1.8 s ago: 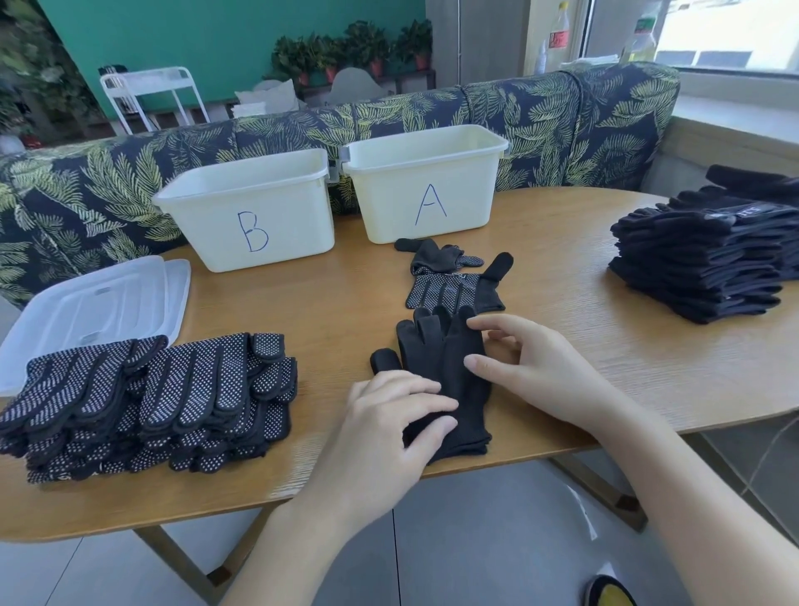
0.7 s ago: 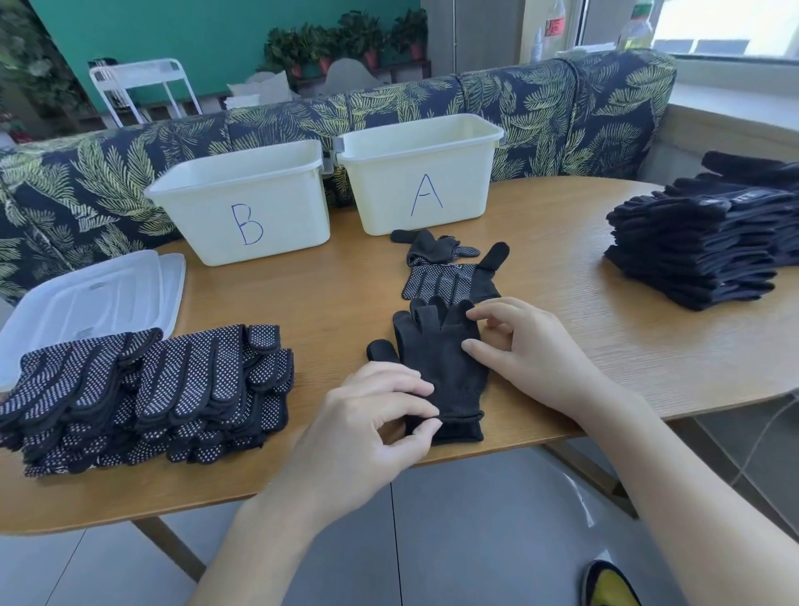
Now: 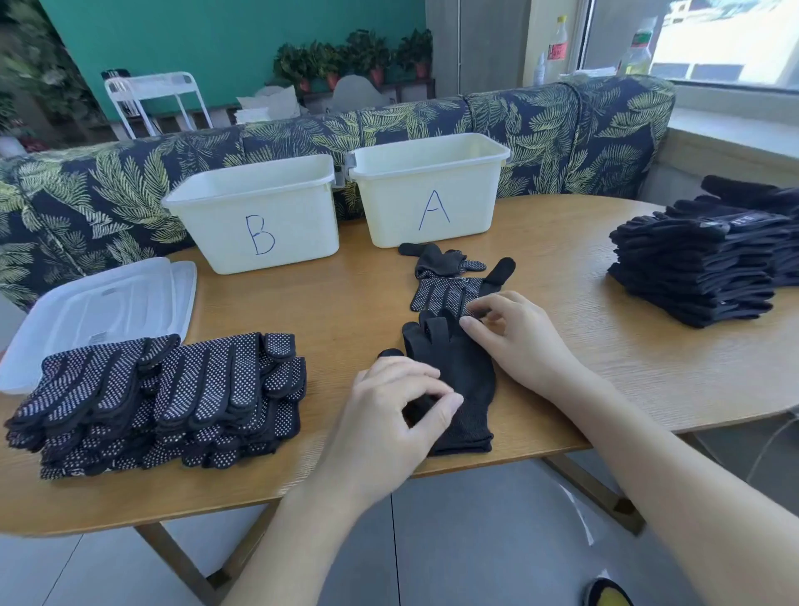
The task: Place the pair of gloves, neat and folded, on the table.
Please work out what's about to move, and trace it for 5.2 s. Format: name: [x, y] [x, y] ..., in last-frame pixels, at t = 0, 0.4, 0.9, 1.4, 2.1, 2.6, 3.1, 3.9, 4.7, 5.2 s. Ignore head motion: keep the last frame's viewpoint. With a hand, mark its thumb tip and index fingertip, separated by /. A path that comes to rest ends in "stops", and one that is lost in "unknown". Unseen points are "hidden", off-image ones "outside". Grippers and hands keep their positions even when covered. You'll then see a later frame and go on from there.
pair of black dotted gloves: [458, 375] [457, 370] [455, 368] [456, 372] [458, 378] [458, 376] [457, 376] [445, 383] [441, 381] [456, 397]
left hand: [457, 397]/[451, 397] [468, 416]/[456, 379] [468, 412]/[457, 380] [468, 409]/[457, 377] [469, 408]/[458, 376] [467, 406]/[458, 374] [467, 406]/[458, 372] [445, 454]/[441, 434] [433, 448]/[432, 435] [467, 496]/[444, 429]
right hand: [463, 322]/[464, 313] [467, 315]/[466, 319] [454, 293]/[453, 300] [442, 311]/[443, 315] [420, 346]/[436, 330] [427, 332]/[434, 306] [422, 318]/[430, 308] [406, 329]/[412, 321] [453, 466]/[453, 432] [471, 469]/[472, 459]

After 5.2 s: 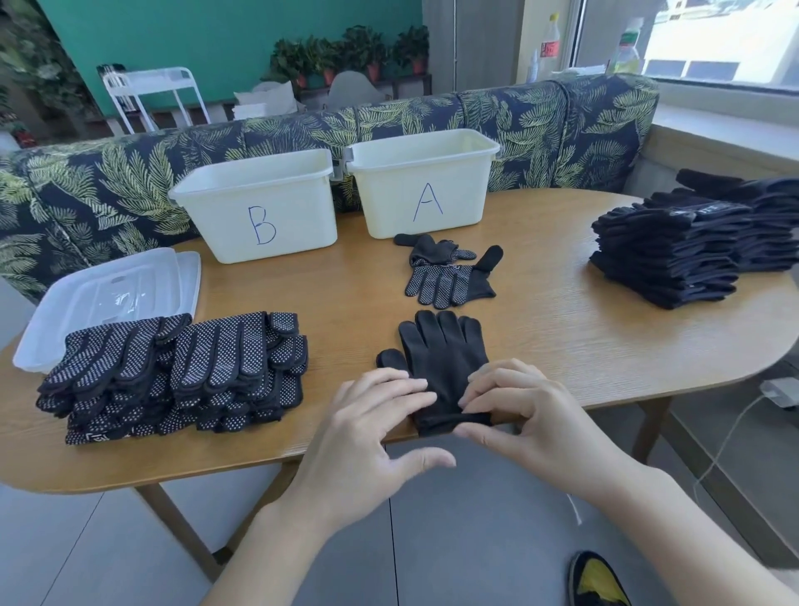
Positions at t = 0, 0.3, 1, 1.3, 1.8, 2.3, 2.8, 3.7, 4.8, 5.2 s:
pair of black dotted gloves: [444, 366] [444, 358] [445, 342] [444, 344] [443, 349] [443, 352] [435, 341] [316, 337] [179, 344] [192, 339]
left hand: [452, 450]/[434, 396] [440, 397]/[436, 393] [423, 343]/[409, 304] [424, 345]/[420, 322] [440, 378]/[436, 356] [437, 381]/[433, 348] [417, 330]/[417, 322] [315, 342]/[308, 322] [193, 331]/[181, 312] [211, 329]/[208, 318]
right hand: [456, 427]/[458, 421] [461, 398]/[461, 388] [453, 330]/[463, 334] [447, 332]/[463, 334] [446, 381]/[446, 363] [455, 367]/[457, 367] [467, 330]/[455, 279] [365, 341]/[350, 297] [224, 337]/[241, 305] [233, 336]/[243, 320]

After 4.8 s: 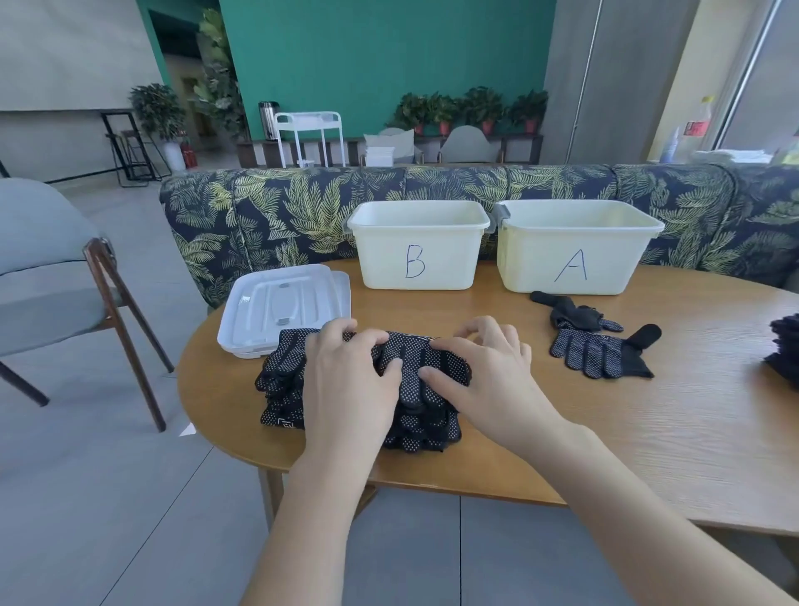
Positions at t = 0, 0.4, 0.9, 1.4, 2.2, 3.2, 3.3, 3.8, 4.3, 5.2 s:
pair of black dotted gloves: [413, 367] [420, 365] [462, 365] stops
black dotted glove: [602, 354] [602, 354] [602, 354] [605, 352] [648, 415] [700, 425] [690, 420] [662, 412] [678, 414] [771, 411]
left hand: [396, 354]/[385, 334] [409, 355]/[402, 344] [483, 331]/[483, 325] [588, 388]/[588, 374] [620, 418]/[612, 391] [613, 402]/[609, 406] [607, 384]/[602, 391] [592, 359]/[578, 336] [618, 422]/[607, 398] [626, 350]/[624, 337]
right hand: [423, 365]/[430, 338] [428, 366]/[428, 352] [532, 384]/[532, 371] [610, 386]/[618, 369] [634, 440]/[635, 441] [661, 393]/[670, 402] [654, 380]/[658, 383] [627, 384]/[632, 343] [645, 436]/[640, 426] [654, 389]/[651, 390]

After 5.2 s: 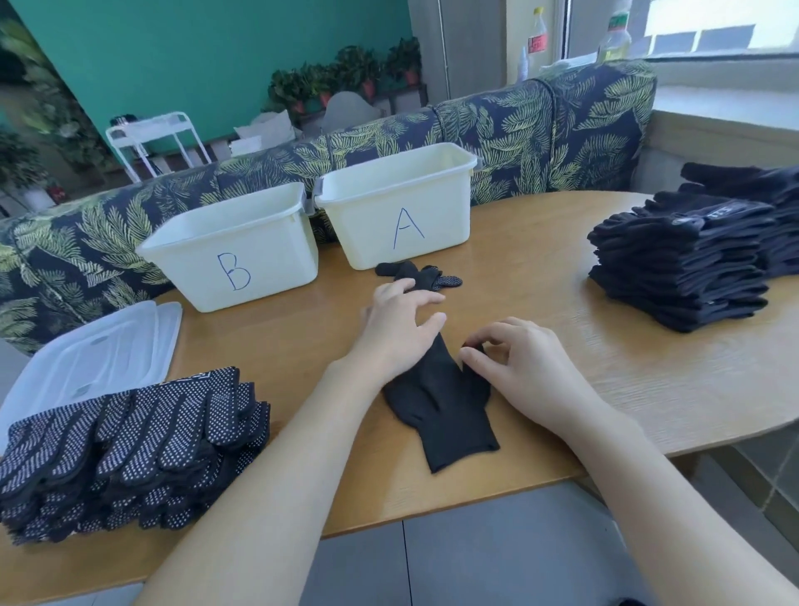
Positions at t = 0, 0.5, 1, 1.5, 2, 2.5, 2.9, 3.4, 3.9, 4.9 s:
black dotted glove: [422, 276] [419, 280] [384, 248] [429, 251] [450, 331] [455, 335] [463, 325] [440, 275] [428, 319] [442, 382]
left hand: [441, 312]/[443, 296] [414, 274]/[404, 249] [383, 234]/[364, 195] [416, 238]/[401, 191] [429, 278]/[435, 261] [436, 280]/[433, 254] [429, 266]/[447, 283] [411, 248]/[436, 252] [420, 352]/[431, 342] [439, 443]/[442, 417]
right hand: [464, 350]/[466, 350] [471, 341]/[473, 334] [478, 307]/[473, 295] [456, 286]/[457, 254] [474, 262]/[478, 239] [464, 266]/[462, 268] [464, 262]/[462, 260] [494, 235]/[460, 248] [444, 266]/[415, 296] [459, 362]/[457, 329]

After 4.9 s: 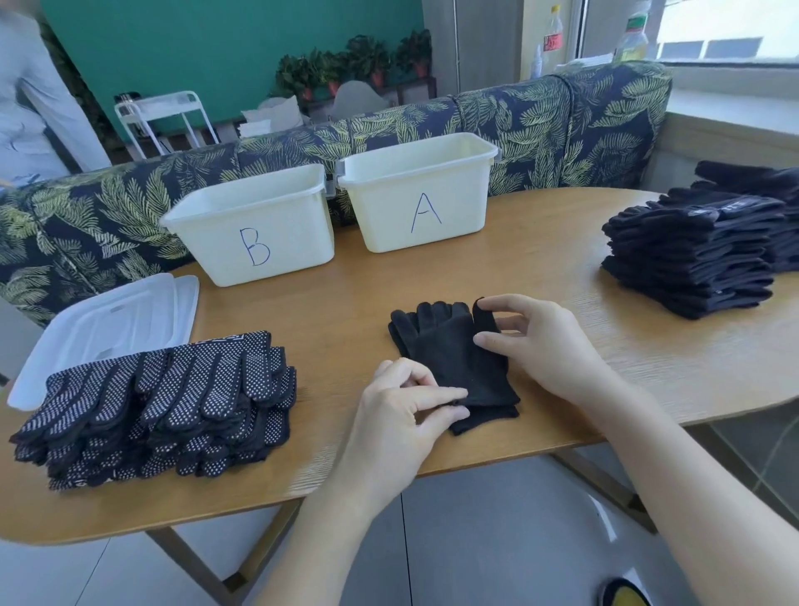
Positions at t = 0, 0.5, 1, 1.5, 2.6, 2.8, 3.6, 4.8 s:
black dotted glove: [431, 325] [431, 325] [431, 325] [449, 361] [462, 373] stops
left hand: [464, 407]/[467, 383] [454, 410]/[460, 391] [465, 415]/[467, 405] [462, 424]/[458, 391] [424, 339]/[427, 322] [424, 335]/[426, 321] [407, 331]/[409, 313] [438, 360]/[402, 323]
right hand: [481, 337]/[479, 306] [484, 348]/[481, 320] [493, 362]/[498, 358] [484, 398]/[491, 401] [466, 316]/[471, 300] [464, 323]/[467, 303] [476, 300]/[470, 284] [414, 301]/[417, 302]

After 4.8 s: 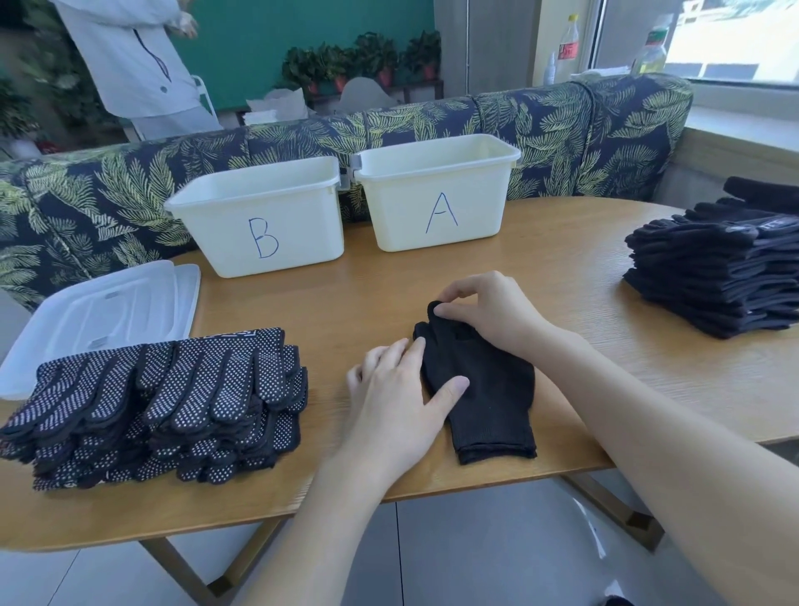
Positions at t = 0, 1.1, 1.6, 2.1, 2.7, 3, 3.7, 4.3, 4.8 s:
left hand: [462, 368]/[421, 327] [480, 382]/[450, 337] [483, 383]/[446, 332] [483, 384]/[444, 331] [482, 383]/[444, 332] [484, 383]/[446, 332] [483, 385]/[447, 333] [484, 454]/[484, 431] [486, 461]/[493, 434]
right hand: [434, 304]/[437, 306] [464, 309]/[468, 311] [451, 309]/[452, 310] [482, 307]/[490, 314] [472, 322]/[477, 326] [481, 309]/[485, 311] [483, 315]/[490, 305] [510, 425]/[509, 426] [511, 497]/[507, 437]

